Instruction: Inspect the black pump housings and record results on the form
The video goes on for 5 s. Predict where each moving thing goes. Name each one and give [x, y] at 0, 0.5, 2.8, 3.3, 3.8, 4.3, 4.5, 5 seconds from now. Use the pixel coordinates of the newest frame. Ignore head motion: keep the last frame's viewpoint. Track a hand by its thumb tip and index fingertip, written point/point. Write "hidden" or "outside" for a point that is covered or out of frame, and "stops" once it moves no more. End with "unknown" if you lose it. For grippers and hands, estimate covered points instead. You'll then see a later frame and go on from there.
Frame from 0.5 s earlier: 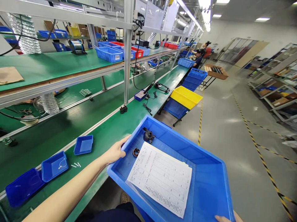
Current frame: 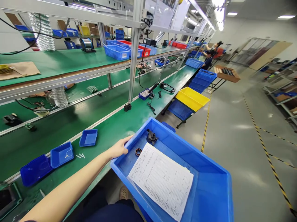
large blue plastic bin: [173, 177] [148, 149] [114, 124] [113, 122] [118, 126] stops
white paper inspection form: hidden hidden [165, 179] [165, 179] [165, 179] [167, 188] [169, 191] [169, 191]
left hand: [125, 153]/[136, 137] [115, 118]/[118, 112] [105, 109]/[105, 107] unknown

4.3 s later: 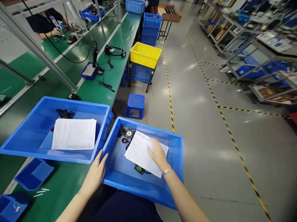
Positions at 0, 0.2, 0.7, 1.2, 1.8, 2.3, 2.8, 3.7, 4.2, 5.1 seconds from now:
black pump housing with white centre: [129, 134] [129, 134] [129, 134] [106, 169] [67, 217] outside outside outside stops
white paper inspection form: [145, 154] [148, 153] [148, 153] [148, 153] [143, 161] [100, 198] outside outside outside [62, 214]
left hand: [104, 166]/[108, 154] [104, 170]/[107, 157] [111, 173]/[108, 158] [110, 170]/[101, 161] [71, 219]/[55, 214] outside outside outside/[56, 216] outside outside
right hand: [150, 147]/[150, 138] [129, 140]/[128, 132] [128, 139]/[128, 129] [117, 169]/[116, 150] [140, 143]/[141, 143] unknown

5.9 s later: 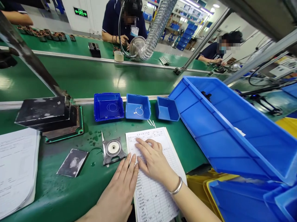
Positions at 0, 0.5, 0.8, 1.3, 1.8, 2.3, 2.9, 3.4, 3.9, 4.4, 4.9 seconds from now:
left hand: [130, 196]/[142, 167] [135, 189]/[141, 165] [135, 189]/[140, 165] [135, 192]/[138, 164] outside outside outside outside outside outside outside
right hand: [141, 157]/[136, 146] [141, 157]/[136, 146] [141, 157]/[136, 145] [142, 153]/[138, 146] [11, 198]/[15, 190] outside outside outside outside outside outside

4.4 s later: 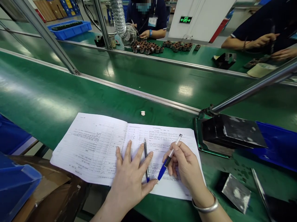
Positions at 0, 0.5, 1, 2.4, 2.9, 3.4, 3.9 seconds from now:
clear ballpoint pen with black grip: [170, 156] [171, 155] [171, 152] hidden hidden [210, 174] [180, 179]
blue pen cap: [162, 172] [163, 171] [162, 167] hidden hidden [216, 196] [121, 179]

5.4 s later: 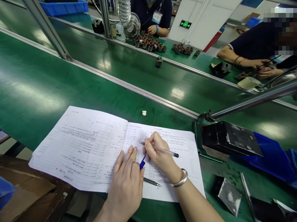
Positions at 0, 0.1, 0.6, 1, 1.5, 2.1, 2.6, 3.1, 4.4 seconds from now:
clear ballpoint pen with black grip: [161, 149] [160, 149] [208, 152] [190, 181] [181, 180] [166, 182] [163, 174] [136, 154] hidden
blue pen cap: [142, 163] [142, 163] [143, 164] [147, 172] [155, 183] [120, 181] [122, 191] [125, 169] hidden
slim grey pen: [151, 182] [151, 182] [151, 182] [151, 182] [151, 182] [151, 182] [151, 182] [137, 176] [160, 172]
left hand: [141, 168]/[142, 159] [141, 168]/[142, 159] [143, 169]/[142, 166] [145, 174]/[143, 174] [147, 180]/[147, 179] [148, 188]/[154, 187] [151, 193]/[155, 181] [128, 173]/[128, 163] [159, 169]/[157, 149]
right hand: [145, 140]/[149, 145] [145, 140]/[149, 144] [184, 135]/[187, 142] [180, 166]/[181, 176] [171, 168]/[169, 176] [161, 188]/[146, 174] outside/[186, 213] [156, 187]/[154, 187] [163, 180]/[158, 178]

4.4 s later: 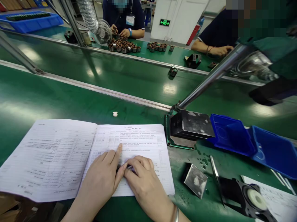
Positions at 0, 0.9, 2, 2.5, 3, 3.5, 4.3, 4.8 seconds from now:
slim grey pen: [129, 166] [129, 166] hidden hidden hidden [128, 166] [118, 167] [112, 168]
left hand: [125, 164]/[124, 146] [123, 164]/[124, 147] [136, 159]/[137, 147] [146, 159]/[146, 146] [146, 161]/[147, 147] [128, 168]/[123, 148] [113, 170]/[114, 167] [103, 173]/[106, 167]
right hand: [129, 174]/[124, 173] [129, 173]/[124, 172] [130, 174]/[126, 176] [131, 174]/[123, 172] [130, 174]/[122, 173] [127, 175]/[125, 176] [134, 169]/[126, 161] [115, 174]/[118, 165]

